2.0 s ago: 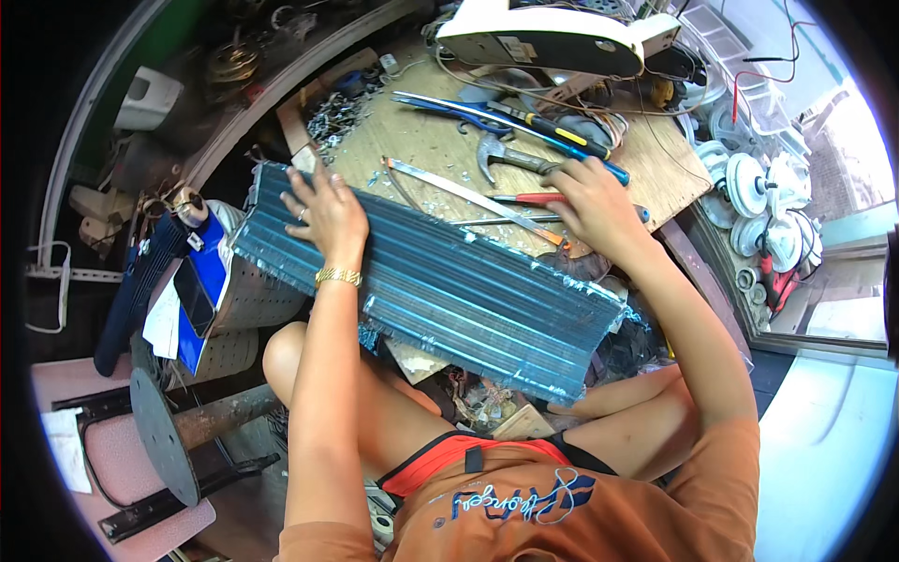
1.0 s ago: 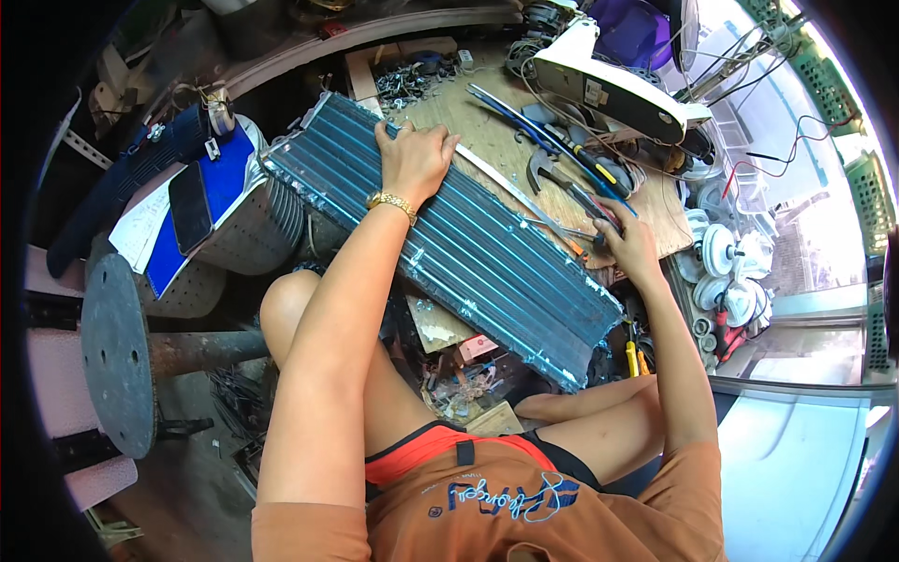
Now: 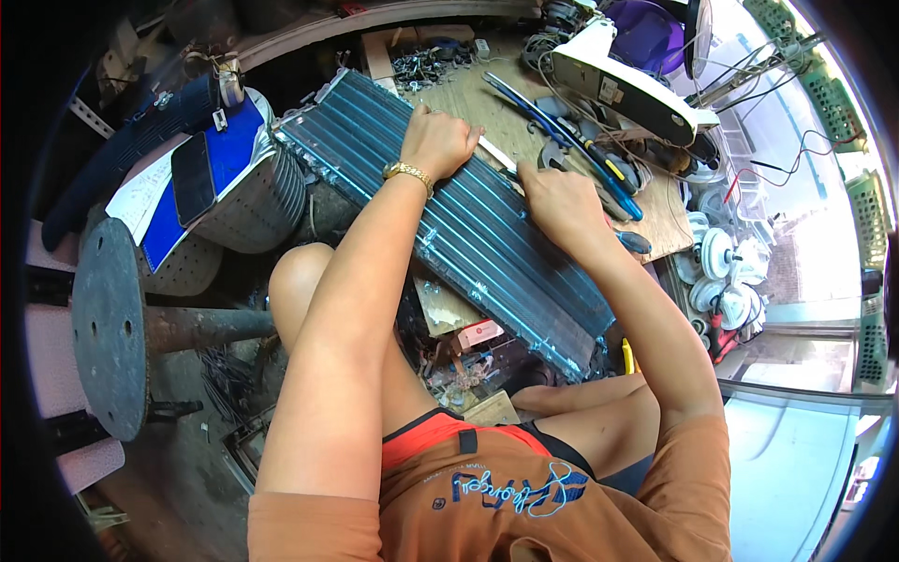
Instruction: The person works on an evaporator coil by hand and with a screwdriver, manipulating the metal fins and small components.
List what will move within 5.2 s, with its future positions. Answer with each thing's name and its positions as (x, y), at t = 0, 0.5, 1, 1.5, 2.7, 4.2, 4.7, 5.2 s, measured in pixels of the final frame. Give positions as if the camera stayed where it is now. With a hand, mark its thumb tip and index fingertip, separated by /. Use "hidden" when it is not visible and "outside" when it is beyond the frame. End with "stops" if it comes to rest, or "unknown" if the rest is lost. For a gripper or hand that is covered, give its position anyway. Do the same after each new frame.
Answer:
blue finned evaporator coil: (452, 222) (451, 225) (448, 224) (445, 227) (452, 228) (476, 233) (462, 241) (472, 243)
red-handled utility knife: (521, 187) (514, 178) (507, 180) (511, 187) (579, 252) hidden (654, 282) (618, 288)
left hand: (482, 132)/(458, 147) (482, 130)/(456, 144) (481, 128)/(456, 144) (479, 127)/(455, 142) (473, 121)/(449, 136) (482, 113)/(456, 124) (465, 120)/(438, 137) (466, 125)/(439, 145)
right hand: (527, 188)/(530, 180) (529, 185)/(530, 183) (521, 187)/(522, 185) (528, 202)/(527, 195) (597, 269)/(593, 261) (682, 381)/(683, 370) (647, 290)/(647, 284) (601, 293)/(604, 287)

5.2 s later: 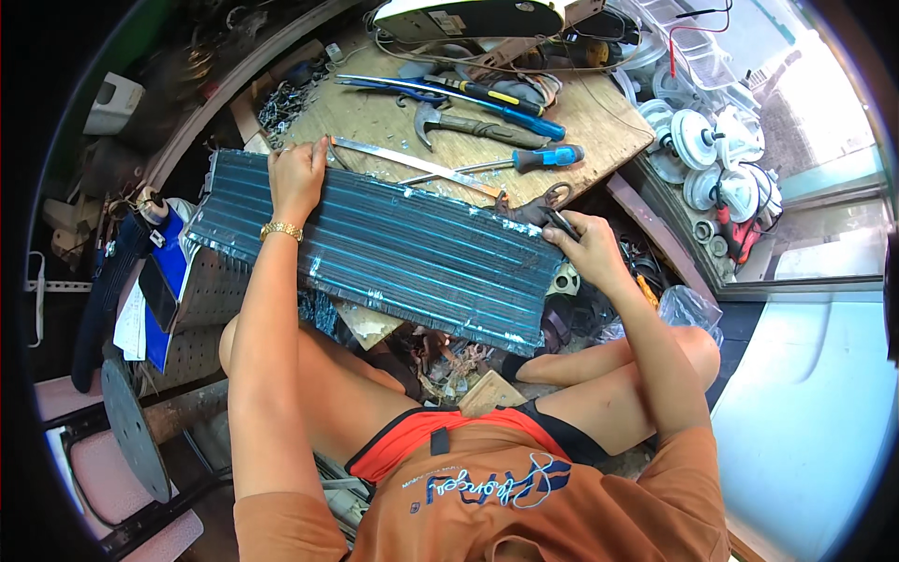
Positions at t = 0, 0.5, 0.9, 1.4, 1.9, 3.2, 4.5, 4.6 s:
red-handled utility knife: (562, 223) (558, 221) (561, 220) (573, 222) (585, 221) (603, 237) (570, 229) (555, 230)
right hand: (540, 238)/(547, 228) (536, 236)/(541, 226) (539, 229)/(541, 226) (554, 236)/(553, 235) (564, 229)/(560, 232) (573, 262)/(591, 252) (554, 243)/(559, 223) (540, 241)/(546, 224)

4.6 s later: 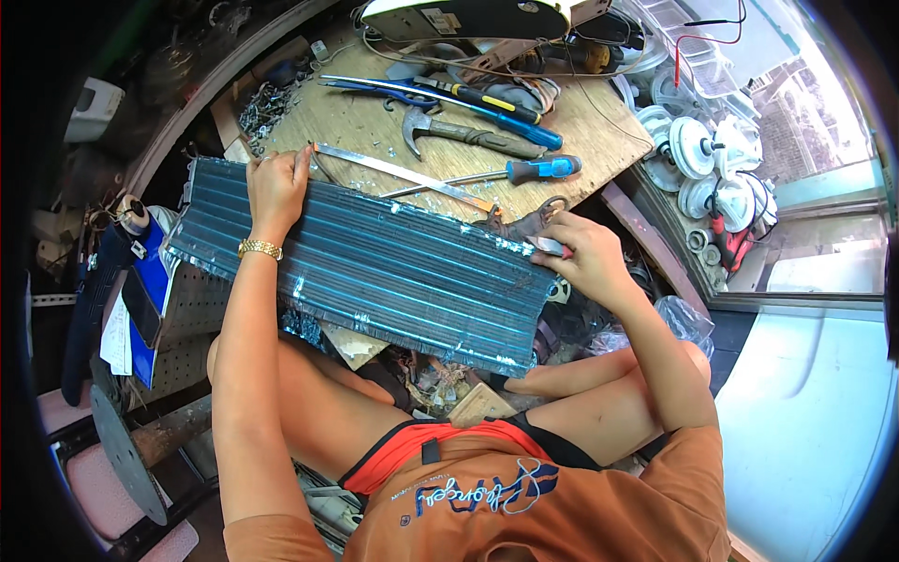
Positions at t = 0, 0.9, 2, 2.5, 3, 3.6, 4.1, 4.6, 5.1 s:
red-handled utility knife: (551, 247) (442, 129) (472, 142) stops
long blue-handled screwdriver: (504, 174) (504, 174) (516, 174) (626, 301) (626, 332) (621, 318) (618, 331) (621, 340) (584, 303)
left hand: (312, 147)/(301, 177) (316, 149)/(307, 174) (430, 211)/(420, 211) (441, 209)/(425, 218) (439, 207)/(421, 217) (447, 217)/(429, 228) stops
right hand: (534, 259)/(541, 240) (453, 141)/(459, 116) (548, 185)/(546, 157) (665, 357)/(659, 313) (668, 381)/(659, 348) (668, 374)/(661, 340) (663, 383)/(654, 349) (665, 390)/(657, 353) (634, 352)/(621, 320)

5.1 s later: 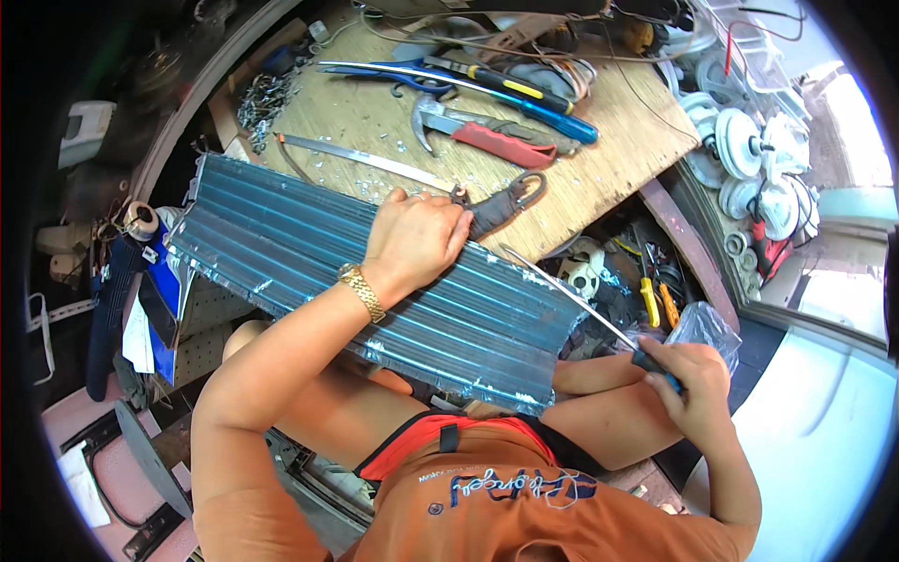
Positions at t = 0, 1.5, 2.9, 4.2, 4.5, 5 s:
blue finned evaporator coil: (377, 275) (377, 286) (372, 286) (363, 287) (349, 287) (348, 283)
long blue-handled screwdriver: (607, 325) (429, 120) (440, 141) stops
hacksaw with wrapped handle: (414, 174) (414, 174) (722, 255) (676, 261) stops
left hand: (467, 218)/(448, 230) (458, 235)/(443, 235) (475, 285)/(450, 259) (330, 187)/(332, 192) stops
right hand: (653, 381)/(645, 346) (471, 151)/(464, 129) (733, 312)/(716, 301) (473, 239)/(482, 214) (421, 257)/(442, 251) (428, 251)/(444, 244)

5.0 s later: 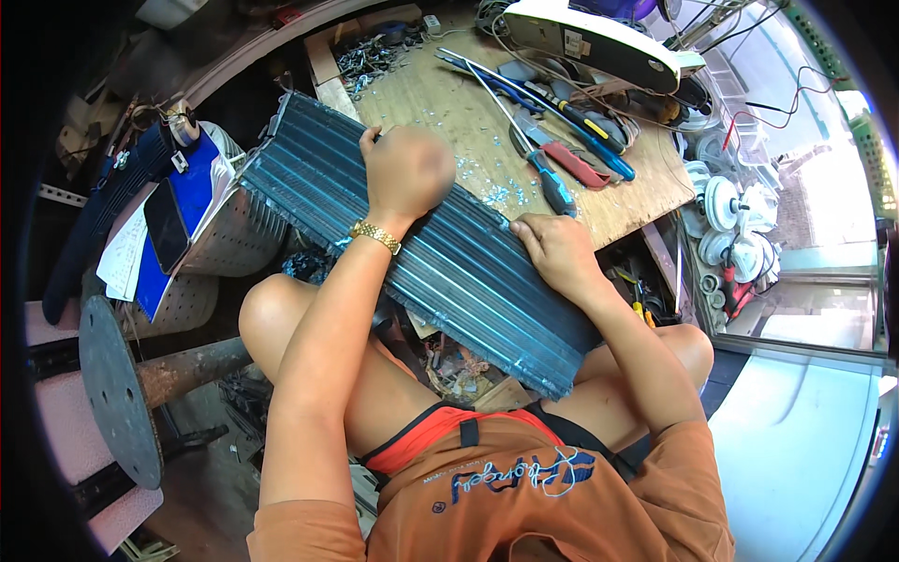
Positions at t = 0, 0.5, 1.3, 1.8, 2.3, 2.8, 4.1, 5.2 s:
blue finned evaporator coil: (426, 244) (429, 243) (433, 247) (432, 247) (435, 247) (437, 248) (436, 250) (442, 255)
red-handled utility knife: (566, 159) (566, 159) (566, 159) (566, 159) (566, 159) (566, 159) (566, 159) (611, 168)
left hand: (445, 148)/(438, 157) (447, 148)/(439, 154) (447, 147)/(438, 156) (444, 149)/(435, 158) (443, 145)/(437, 150) (447, 147)/(440, 156) (444, 147)/(436, 158) (557, 281)/(544, 259)
right hand: (513, 230)/(519, 230) (535, 240)/(536, 238) (560, 252)/(554, 243) (565, 268)/(560, 261) (560, 261)/(560, 257) (574, 275)/(573, 267) (580, 281)/(576, 276) (608, 193)/(611, 178)

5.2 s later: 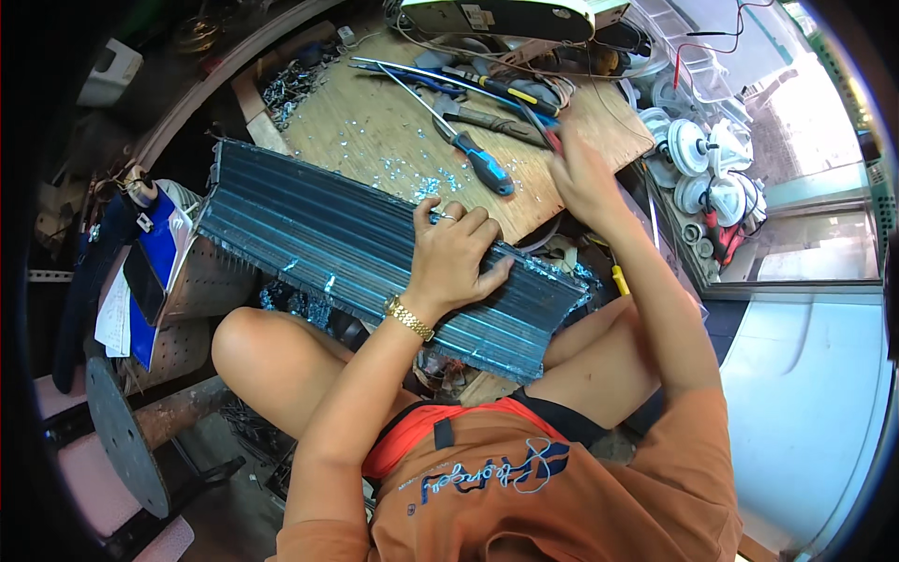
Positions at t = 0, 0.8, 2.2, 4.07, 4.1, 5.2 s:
red-handled utility knife: (545, 131) (554, 275) (596, 275) (549, 237) (549, 236) (471, 189)
left hand: (508, 260)/(491, 240) (531, 281)/(494, 243) (529, 283)/(492, 243) (344, 155)/(332, 145) (344, 156)/(332, 149) (354, 151)/(342, 152)
right hand: (549, 158)/(551, 142) (581, 313)/(553, 277) (569, 290)/(577, 251) (534, 252)/(542, 244) (535, 253)/(543, 244) (455, 211)/(469, 212)

